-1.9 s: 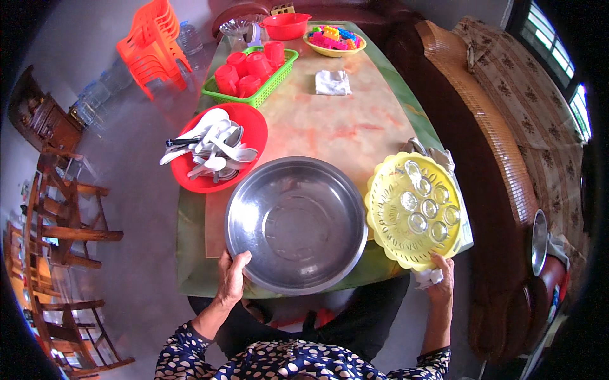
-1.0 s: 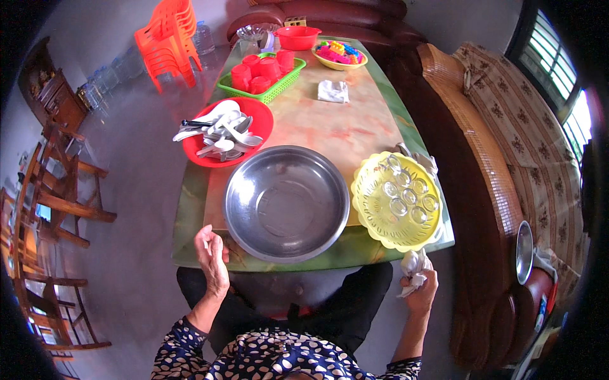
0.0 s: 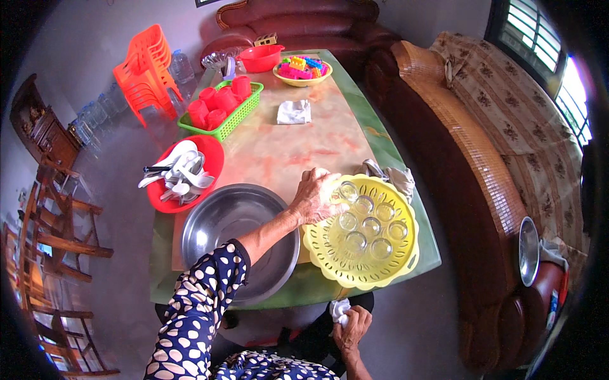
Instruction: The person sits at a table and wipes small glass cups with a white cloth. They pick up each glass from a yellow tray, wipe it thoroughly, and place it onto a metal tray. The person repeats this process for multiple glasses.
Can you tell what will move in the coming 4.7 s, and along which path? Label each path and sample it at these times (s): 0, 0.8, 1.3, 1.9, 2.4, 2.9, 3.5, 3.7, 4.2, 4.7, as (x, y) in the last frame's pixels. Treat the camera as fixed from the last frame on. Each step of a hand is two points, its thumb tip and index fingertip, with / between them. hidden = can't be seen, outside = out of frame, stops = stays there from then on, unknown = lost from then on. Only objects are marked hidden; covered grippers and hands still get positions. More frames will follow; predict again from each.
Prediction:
white cloth: (340, 312) (343, 309) (243, 305) (236, 282) (197, 299) (217, 310) (239, 291) (225, 300) (233, 298) (232, 318)
small clear glass with logo: (334, 195) (295, 182) (235, 280) (216, 289) hidden hidden (220, 306) (198, 284) (195, 289) (198, 290)
left hand: (343, 209)/(338, 179) (308, 192)/(307, 173) (236, 271)/(251, 259) (225, 283)/(235, 267) (234, 291)/(236, 270) (256, 327)/(245, 285) (244, 320)/(218, 260) (201, 272)/(211, 258) (183, 270)/(202, 264) (192, 275)/(205, 263)
right hand: (338, 319)/(348, 313) (345, 318)/(352, 311) (253, 323)/(249, 307) (227, 295)/(238, 259) (209, 308)/(195, 285) (224, 338)/(212, 320) (253, 300)/(244, 273) (228, 318)/(227, 293) (228, 306)/(243, 271) (236, 323)/(225, 304)

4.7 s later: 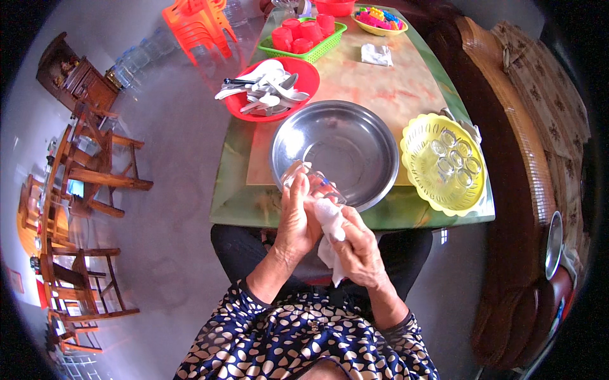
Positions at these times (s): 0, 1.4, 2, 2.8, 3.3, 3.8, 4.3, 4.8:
white cloth: (330, 231) (316, 234) (345, 257) (305, 223) (304, 229) (309, 232) (325, 220) (325, 227)
small clear glass with logo: (312, 187) (309, 201) (291, 199) (285, 195) (279, 214) (293, 209) (304, 212) (296, 204)
left hand: (296, 176)/(307, 167) (315, 198)/(308, 174) (284, 193)/(287, 169) (291, 185)/(298, 163) (296, 226)/(282, 164) (278, 220)/(295, 186) (310, 230)/(291, 174) (263, 200)/(284, 175)
right hand: (334, 237)/(326, 214) (316, 247)/(305, 229) (348, 260)/(331, 238) (304, 247)/(300, 212) (306, 233)/(300, 196) (305, 236)/(305, 208) (321, 228)/(310, 183) (303, 248)/(331, 206)

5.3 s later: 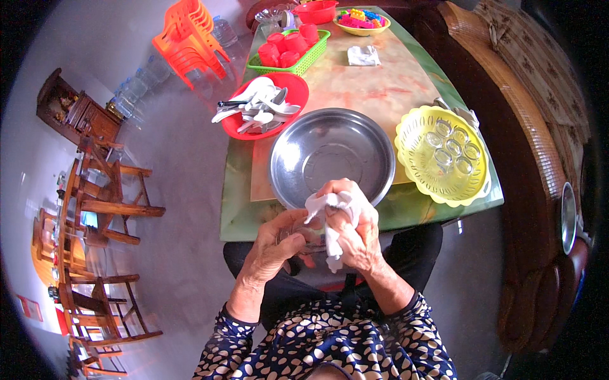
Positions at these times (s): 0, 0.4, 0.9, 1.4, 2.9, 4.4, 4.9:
white cloth: (332, 217) (372, 176) (304, 229) (318, 223) (350, 235) (320, 283) (328, 276)
small clear glass with logo: (304, 235) (306, 214) (293, 194) (303, 216) (319, 228) (299, 235) (310, 249)
left hand: (309, 248)/(310, 213) (276, 212)/(317, 203) (268, 210)/(311, 192) (285, 236)/(297, 199) (302, 232)/(320, 206) (285, 240)/(308, 213) (311, 275)/(303, 211)
right hand: (330, 215)/(324, 193) (371, 170)/(375, 156) (306, 248)/(312, 216) (323, 221)/(316, 197) (350, 238)/(345, 204) (324, 276)/(322, 262) (335, 239)/(320, 228)

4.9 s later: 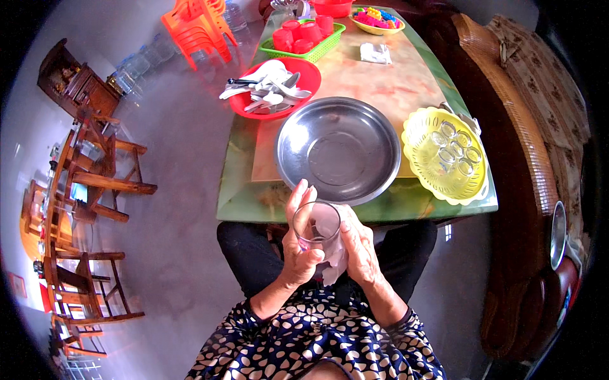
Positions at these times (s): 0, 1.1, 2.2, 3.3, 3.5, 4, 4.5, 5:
white cloth: (332, 258) (324, 239) (344, 249) (368, 240) (369, 239) (377, 249) (395, 249) (394, 252)
small clear glass with logo: (317, 229) (317, 205) (338, 199) (331, 132) (333, 137) (336, 136) stops
left hand: (319, 254)/(312, 192) (296, 206)/(310, 189) (342, 208)/(330, 184) (338, 142)/(333, 116) (338, 147)/(336, 122) (384, 152)/(389, 112) (416, 161)/(425, 134) (424, 154)/(423, 126)
right hand: (342, 221)/(326, 210) (320, 260)/(316, 238) (336, 253)/(339, 241) (366, 246)/(366, 229) (367, 246)/(366, 229) (375, 255)/(374, 238) (391, 253)/(391, 238) (390, 257)/(391, 240)

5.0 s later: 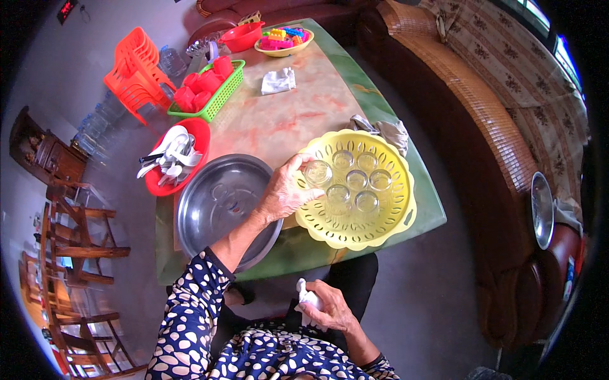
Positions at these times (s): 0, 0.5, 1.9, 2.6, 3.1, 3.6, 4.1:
white cloth: (308, 301) (303, 307) (283, 275) (243, 251) (216, 263) (220, 271) (225, 267)
small clear glass: (316, 174) (247, 215) (223, 231) (217, 261) (208, 260) stops
left hand: (322, 194)/(315, 161) (257, 220)/(252, 189) (214, 220)/(232, 214) (208, 245)/(223, 233) (215, 253)/(222, 236) (212, 256)/(215, 241) (204, 256)/(216, 236)
right hand: (303, 307)/(305, 289) (296, 306)/(299, 291) (291, 265)/(289, 249) (239, 230)/(232, 222) (224, 271)/(217, 244) (224, 267)/(225, 238) (225, 246)/(220, 226)

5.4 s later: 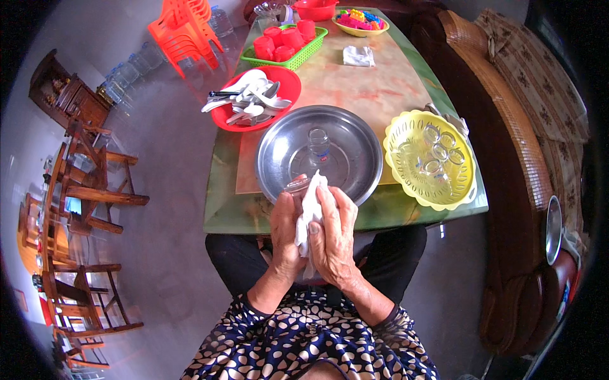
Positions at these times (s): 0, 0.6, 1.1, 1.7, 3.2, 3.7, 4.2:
white cloth: (310, 211) (314, 222) (315, 228) (318, 223) (326, 226) (321, 227) (327, 213)
small clear glass: (300, 196) (298, 201) (297, 201) (285, 204) (295, 220) stops
left hand: (285, 197)/(305, 179) (288, 201)/(309, 185) (282, 193)/(306, 186) (285, 200)/(273, 178) (304, 212)/(302, 207) (291, 211)/(286, 197) (285, 210)/(282, 202)
right hand: (309, 226)/(321, 190) (321, 201)/(314, 180) (319, 228)/(323, 199) (300, 223)/(307, 202) (319, 218)/(332, 202) (306, 235)/(303, 221) (321, 227)/(328, 196)

